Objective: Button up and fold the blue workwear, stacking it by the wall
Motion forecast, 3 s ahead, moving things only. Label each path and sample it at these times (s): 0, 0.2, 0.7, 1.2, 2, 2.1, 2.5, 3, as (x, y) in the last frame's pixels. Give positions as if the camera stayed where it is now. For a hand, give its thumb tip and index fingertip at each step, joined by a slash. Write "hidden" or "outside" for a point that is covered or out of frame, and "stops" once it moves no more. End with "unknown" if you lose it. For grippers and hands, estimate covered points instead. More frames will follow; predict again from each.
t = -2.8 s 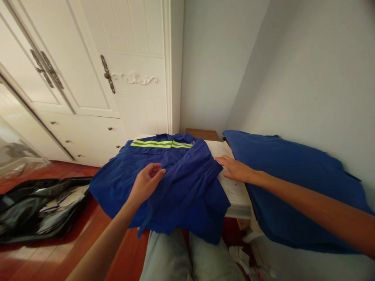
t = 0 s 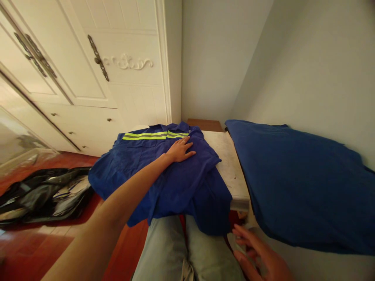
blue work jacket with yellow reflective stripes: (164, 170) (162, 172) (164, 174) (162, 172) (162, 178) stops
left hand: (195, 153)/(193, 143) (193, 151)/(192, 147) (186, 164)/(188, 155) (169, 176)/(162, 156) (143, 192)/(143, 189) unknown
right hand: (236, 253)/(232, 229) (201, 206)/(201, 197) (190, 213)/(190, 224) (203, 196)/(201, 205) (198, 162)/(199, 151) (199, 162)/(201, 150) (204, 173)/(198, 162) (220, 167)/(214, 172)

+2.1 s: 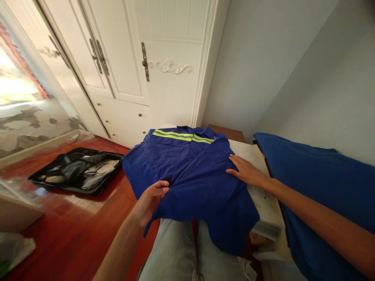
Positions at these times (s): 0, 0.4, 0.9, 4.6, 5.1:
blue work jacket with yellow reflective stripes: (187, 178) (188, 177) (190, 179) (189, 167) (189, 167)
right hand: (225, 170)/(227, 158) (233, 183)/(225, 170) (253, 181)/(243, 185) (195, 171)/(189, 166) (194, 170)/(189, 166)

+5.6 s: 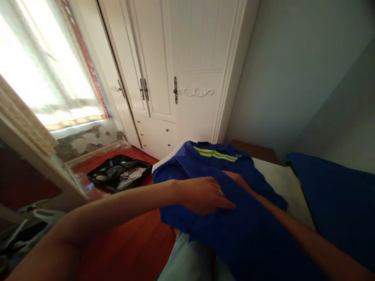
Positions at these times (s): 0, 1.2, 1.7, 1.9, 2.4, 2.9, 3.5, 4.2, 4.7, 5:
blue work jacket with yellow reflective stripes: (218, 191) hidden (213, 200) (212, 195) (208, 194) (210, 193) (227, 200) (225, 198) (223, 200) (222, 198)
right hand: (221, 179)/(216, 178) (245, 264)/(233, 248) (201, 155)/(200, 153) (182, 142)/(188, 142) (186, 141)/(188, 143) (223, 170)/(228, 160) (253, 171)/(252, 160) (234, 205)/(225, 193) (198, 151)/(197, 148) (195, 149)/(192, 146)

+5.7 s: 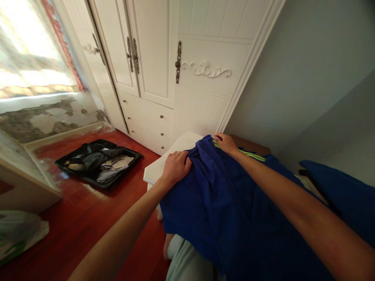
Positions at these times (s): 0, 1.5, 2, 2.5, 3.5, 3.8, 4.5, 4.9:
blue work jacket with yellow reflective stripes: (237, 211) (238, 206) (237, 207) (240, 213) (255, 227) (253, 231) (261, 247) (259, 244)
left hand: (189, 158)/(189, 156) (188, 145)/(188, 149) (183, 146)/(184, 146) (183, 142)/(182, 144) outside/(228, 278) outside outside outside
right hand: (213, 138)/(212, 138) (199, 139)/(205, 138) unknown

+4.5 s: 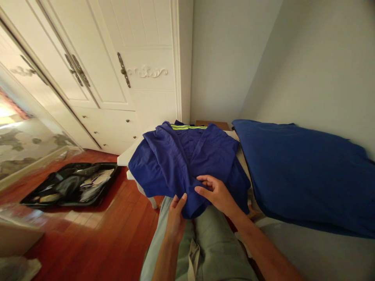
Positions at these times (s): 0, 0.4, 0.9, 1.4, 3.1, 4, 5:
left hand: (186, 194)/(186, 191) (181, 193)/(182, 191) (190, 194)/(190, 191) (167, 175)/(169, 179) (141, 135)/(142, 137) (165, 165)/(165, 156) (168, 175)/(167, 175)
right hand: (197, 187)/(198, 179) (200, 180)/(204, 177) (183, 153)/(183, 152) (179, 136)/(180, 136) unknown

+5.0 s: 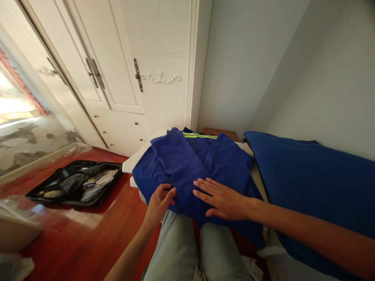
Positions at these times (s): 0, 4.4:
blue work jacket with yellow reflective stripes: (198, 178) (196, 193)
right hand: (208, 215)/(194, 192) (220, 207)/(208, 224)

